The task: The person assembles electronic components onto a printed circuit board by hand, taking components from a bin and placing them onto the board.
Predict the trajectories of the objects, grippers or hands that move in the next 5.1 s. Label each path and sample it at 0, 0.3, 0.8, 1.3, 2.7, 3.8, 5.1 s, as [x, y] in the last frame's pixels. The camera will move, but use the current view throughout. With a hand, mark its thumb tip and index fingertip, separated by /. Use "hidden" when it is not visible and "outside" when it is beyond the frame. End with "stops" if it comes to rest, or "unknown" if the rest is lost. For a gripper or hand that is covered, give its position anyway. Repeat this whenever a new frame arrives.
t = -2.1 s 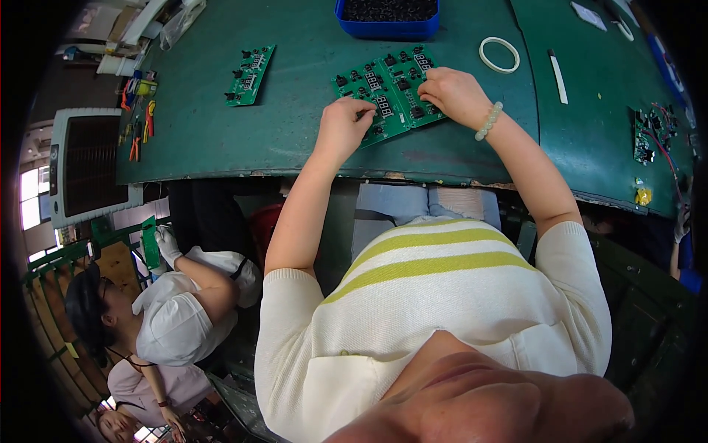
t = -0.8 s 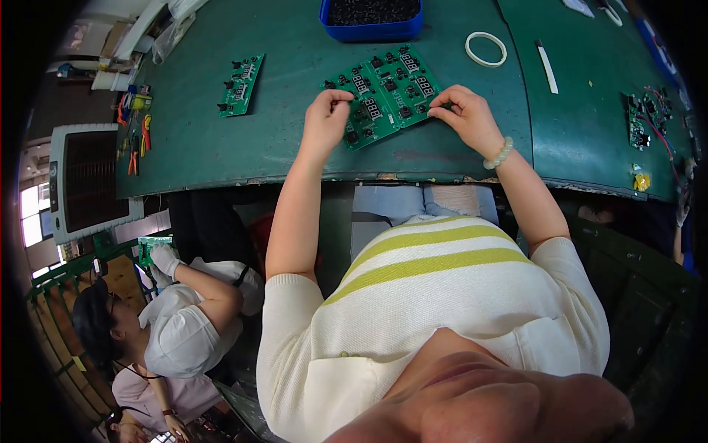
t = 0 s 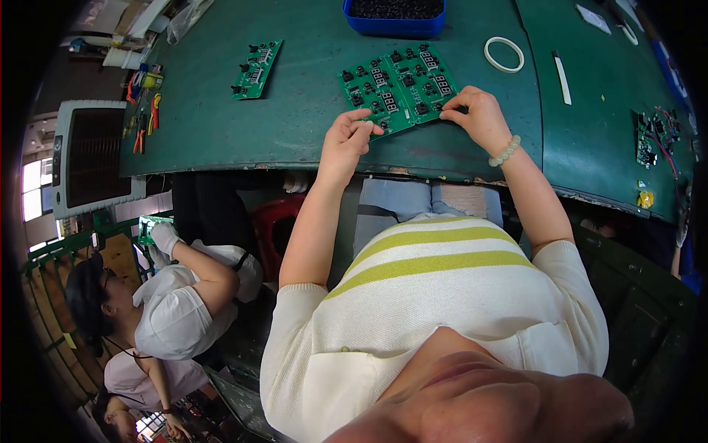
large green double circuit board panel: [399, 90] [400, 89] [398, 89] [397, 89] [398, 79] [386, 99] [289, 30]
left hand: [371, 122]/[376, 120] [388, 131]/[383, 129] [393, 134]/[389, 130] [389, 135]/[386, 130] [387, 131]/[385, 119] [371, 149]/[357, 132] [337, 42]/[311, 36]
right hand: [448, 115]/[451, 109] [448, 120]/[450, 112] [450, 121]/[450, 113] [449, 117]/[449, 111] [443, 126]/[445, 125] [482, 99]/[475, 91] [471, 106]/[465, 102]

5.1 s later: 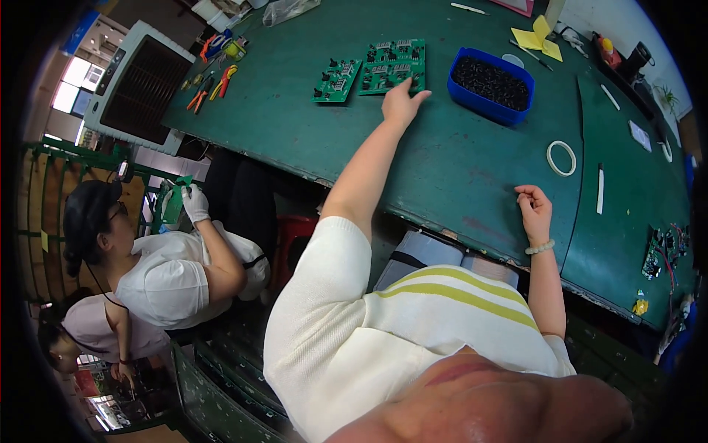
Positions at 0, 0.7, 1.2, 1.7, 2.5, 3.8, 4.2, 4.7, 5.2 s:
large green double circuit board panel: [394, 66] [413, 58] stops
small green single circuit board: [337, 82] [342, 79] [404, 145] [430, 151] [488, 194] stops
left hand: [429, 96]/[407, 80] [340, 94]/[320, 95] [442, 166]/[430, 168] [429, 178]/[398, 147] [433, 166]/[437, 164] [453, 171]/[454, 167] [452, 173]/[453, 168] [447, 173]/[450, 168] [428, 149]/[435, 153]
right hand: [522, 196]/[519, 191] [520, 195]/[516, 191] [537, 197]/[542, 187] [520, 191]/[512, 185] [530, 194]/[530, 186] [528, 196]/[527, 190] [527, 197]/[527, 191] [530, 196]/[529, 186] [546, 168]/[541, 163]

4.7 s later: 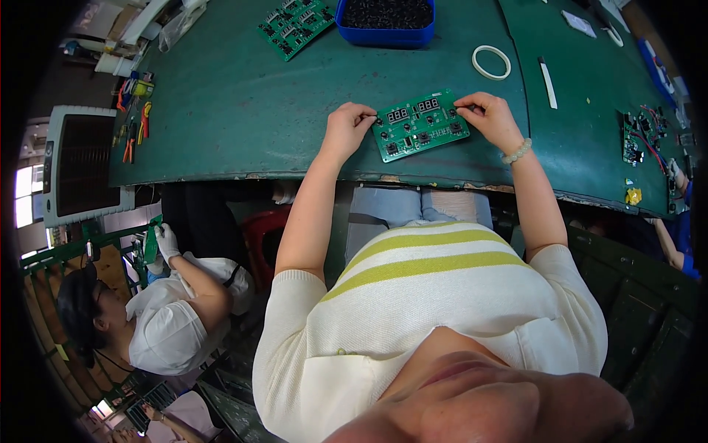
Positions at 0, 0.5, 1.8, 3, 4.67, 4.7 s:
left hand: [371, 120]/[372, 114] [340, 104]/[349, 105] [394, 113]/[398, 109] [381, 97]/[379, 91] [394, 136]/[393, 132] [393, 135]/[393, 132]
right hand: [467, 113]/[464, 103] [473, 78]/[466, 75] [419, 109]/[413, 106] [421, 83]/[411, 76] [408, 109]/[410, 107] [408, 109]/[410, 106]

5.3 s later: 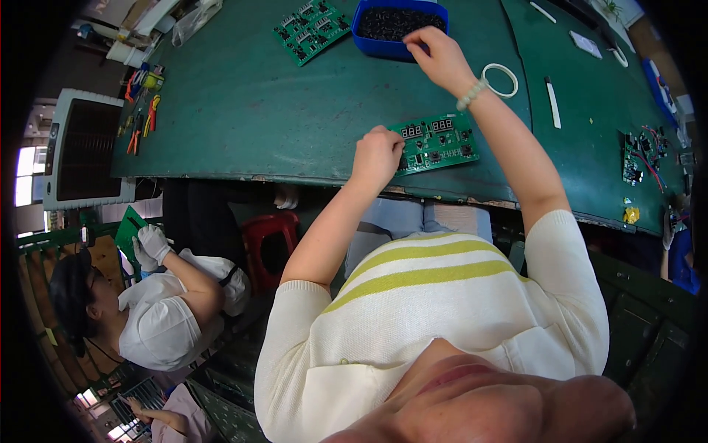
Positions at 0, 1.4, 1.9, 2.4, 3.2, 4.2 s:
handful of small black components: hidden [444, 9] [434, 38] [416, 89] [449, 126] hidden
left hand: [400, 147]/[400, 144] [389, 57]/[408, 59] [385, 64]/[391, 66] [389, 104]/[390, 103] [395, 131]/[396, 125] [394, 128]/[394, 124]
right hand: [411, 49]/[411, 44] [447, 5]/[445, 2] [410, 13]/[400, 18] [420, 65]/[408, 66] [440, 108]/[432, 110] [417, 120]/[426, 120]

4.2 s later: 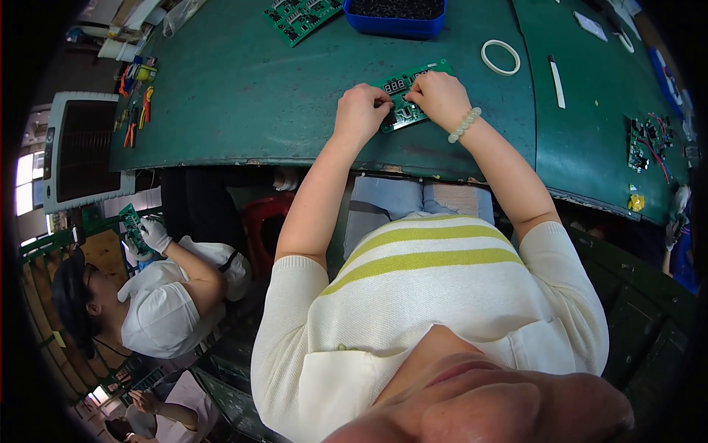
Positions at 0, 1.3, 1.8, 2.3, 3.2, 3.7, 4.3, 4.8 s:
handful of small black components: hidden hidden [440, 98] hidden hidden hidden hidden [482, 91]
left hand: [388, 106]/[388, 102] [428, 99]/[424, 88] [417, 88]/[417, 81] [421, 87]/[417, 83] [409, 94]/[409, 88] [411, 96]/[409, 91] [410, 97]/[412, 92] [389, 73]/[387, 73]
right hand: [412, 97]/[421, 97] [428, 83]/[414, 84] [429, 71]/[419, 78] [464, 53]/[453, 54] [441, 102]/[446, 99] [435, 99]/[442, 96] [440, 100]/[445, 102] [477, 74]/[462, 71]

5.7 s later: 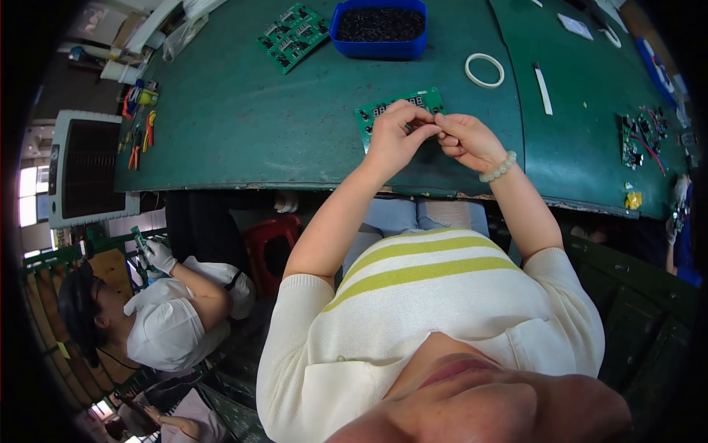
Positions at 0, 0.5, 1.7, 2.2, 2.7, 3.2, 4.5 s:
small green single circuit board: [400, 120] [400, 120] [402, 121] [382, 124] [237, 111] [217, 105] [217, 105]
left hand: [435, 128]/[433, 118] [412, 110]/[417, 103] [431, 131]/[423, 110] [412, 141]/[405, 110] [290, 100]/[260, 86] [333, 108]/[309, 96] [321, 113]/[300, 105]
right hand: [441, 117]/[438, 127] [467, 94]/[453, 87] [474, 88]/[468, 85] [476, 84]/[469, 83] [478, 84]/[470, 83] [425, 65]/[423, 71] [357, 110]/[349, 118]

